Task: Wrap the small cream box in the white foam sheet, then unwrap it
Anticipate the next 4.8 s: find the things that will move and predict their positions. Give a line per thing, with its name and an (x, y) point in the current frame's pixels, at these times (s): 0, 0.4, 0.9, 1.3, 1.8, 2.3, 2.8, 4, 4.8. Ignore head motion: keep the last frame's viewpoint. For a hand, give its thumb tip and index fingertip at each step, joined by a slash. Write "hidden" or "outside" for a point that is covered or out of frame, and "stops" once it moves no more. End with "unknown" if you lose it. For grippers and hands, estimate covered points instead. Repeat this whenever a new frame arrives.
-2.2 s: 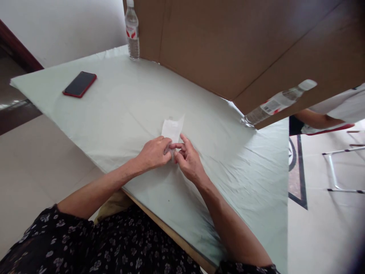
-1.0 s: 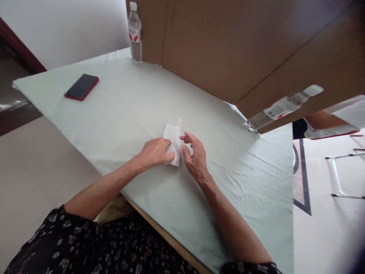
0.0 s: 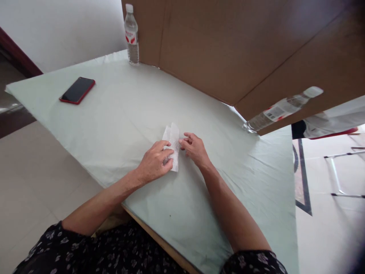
white foam sheet: (172, 145) (171, 145) (174, 152) (171, 163) (173, 156) (172, 152) (171, 152) (170, 155) (168, 158)
left hand: (169, 158)/(173, 155) (170, 158)/(176, 156) (167, 157)/(167, 150) (164, 160)/(169, 154) (166, 164)/(172, 152) (172, 159)/(174, 147) (173, 160)/(168, 137) (172, 161)/(170, 139) (169, 156)/(171, 146)
right hand: (178, 140)/(180, 134) (168, 137)/(174, 139) (174, 142)/(175, 146) (176, 165)/(168, 161) (176, 156)/(172, 151) (173, 158)/(174, 141) (171, 160)/(176, 142) (171, 159)/(175, 144) (173, 149)/(171, 145)

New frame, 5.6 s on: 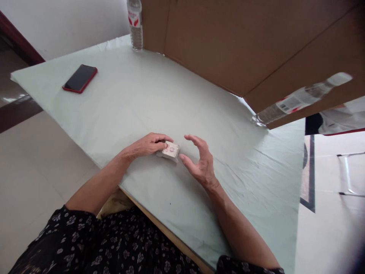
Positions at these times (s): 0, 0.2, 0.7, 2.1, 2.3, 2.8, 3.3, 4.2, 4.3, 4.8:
white foam sheet: (169, 151) (169, 150) (175, 145) (174, 145) (174, 145) (175, 145) (175, 142) (175, 143) (174, 143) (179, 137)
small cream box: (171, 151) (171, 150) (178, 144) (180, 145) (177, 143) (174, 144) (172, 141) (170, 146) stops
left hand: (168, 146)/(174, 144) (169, 146)/(175, 143) (168, 144)/(171, 130) (171, 147)/(175, 133) (171, 147)/(175, 135) (170, 149)/(177, 135) (175, 149)/(177, 129) (170, 138)/(173, 133) (169, 137)/(174, 132) (167, 134)/(165, 127)
right hand: (178, 156)/(184, 136) (168, 158)/(174, 134) (173, 152)/(180, 132) (180, 148)/(180, 142) (179, 147)/(178, 142) (180, 140)/(177, 142) (179, 132)/(177, 137) (194, 111)/(192, 118) (176, 129)/(182, 128) (192, 131)/(193, 137)

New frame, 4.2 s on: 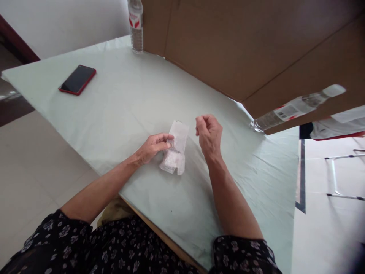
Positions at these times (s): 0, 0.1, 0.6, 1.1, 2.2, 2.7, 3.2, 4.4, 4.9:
white foam sheet: (176, 148) (175, 148) (180, 142) (176, 140) (173, 146) stops
small cream box: (172, 159) (172, 159) (172, 159) (172, 159) (172, 159) (200, 149) (234, 161) (221, 158) (172, 151)
left hand: (171, 144)/(174, 138) (171, 143)/(175, 137) (168, 139)/(166, 132) (162, 137)/(161, 139) (160, 160)/(160, 155) (168, 168)/(169, 141) (170, 160)/(172, 137) (159, 163)/(160, 139) (159, 165)/(160, 139)
right hand: (196, 116)/(194, 123) (177, 135)/(183, 134) (193, 136)/(194, 142) (188, 137)/(185, 140) (188, 175)/(184, 172) (194, 152)/(197, 140) (197, 160)/(199, 144) (213, 159)/(219, 148) (170, 156)/(168, 139)

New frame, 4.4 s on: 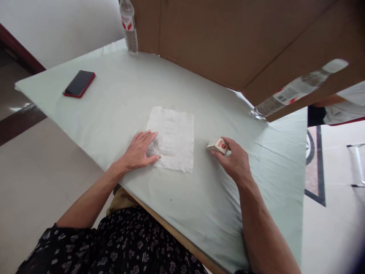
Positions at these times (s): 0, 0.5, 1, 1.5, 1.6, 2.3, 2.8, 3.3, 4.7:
white foam sheet: (171, 139) (171, 139) (171, 139) (171, 139) (171, 139) (171, 139) (171, 139) (170, 136) (170, 127)
small cream box: (219, 146) (169, 141) (169, 140) (170, 140) (169, 140) (169, 140) (169, 139) (170, 139) (171, 137)
left hand: (158, 156)/(158, 133) (158, 158)/(159, 133) (158, 158)/(158, 133) (157, 160)/(159, 135) (158, 160)/(159, 135) (153, 163)/(160, 157) (156, 159)/(160, 157) (160, 154)/(162, 156) (168, 138)/(165, 142)
right hand: (212, 149)/(218, 137) (169, 148)/(166, 132) (171, 147)/(169, 132) (171, 147)/(170, 130) (171, 147)/(170, 130) (171, 147)/(170, 131) (171, 147)/(170, 131) (171, 147)/(169, 131) (173, 139)/(177, 142)

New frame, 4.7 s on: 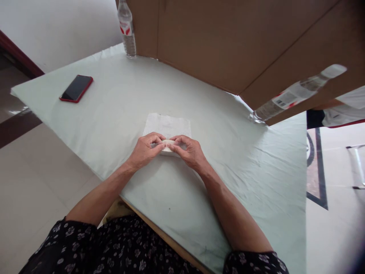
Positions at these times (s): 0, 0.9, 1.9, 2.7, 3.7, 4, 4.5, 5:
left hand: (165, 145)/(162, 149) (165, 145)/(164, 145) (149, 145)/(150, 140) (151, 146)/(142, 146) (155, 147)/(153, 146) (157, 144)/(156, 143) (158, 143)/(155, 142) (160, 146)/(163, 143)
right hand: (170, 145)/(175, 148) (170, 145)/(173, 147) (166, 151)/(162, 151) (166, 150)/(162, 151) (166, 151)/(162, 150) (165, 150)/(161, 149) (165, 151)/(162, 150) (168, 154)/(164, 152)

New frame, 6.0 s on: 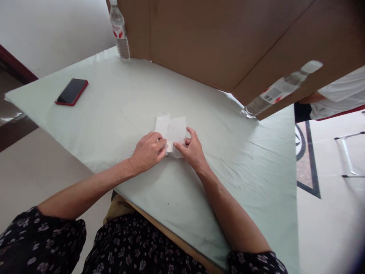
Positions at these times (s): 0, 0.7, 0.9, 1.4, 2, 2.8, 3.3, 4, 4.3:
white foam sheet: (172, 135) (167, 133) (166, 132) (165, 130) (166, 133) (166, 134) (168, 138) (168, 151) (165, 152)
left hand: (163, 146)/(164, 146) (164, 148)/(166, 148) (164, 147)/(165, 149) (164, 146)/(167, 135) (165, 146)/(170, 132) (165, 145)/(171, 142) (164, 146)/(167, 141) (160, 149)/(161, 145) (155, 155)/(163, 146)
right hand: (175, 143)/(185, 128) (168, 139)/(174, 127) (166, 142)/(169, 129) (173, 149)/(167, 130) (173, 137)/(167, 124) (164, 125)/(170, 125) (164, 126)/(165, 126) (171, 152)/(164, 150) (169, 155)/(161, 150)

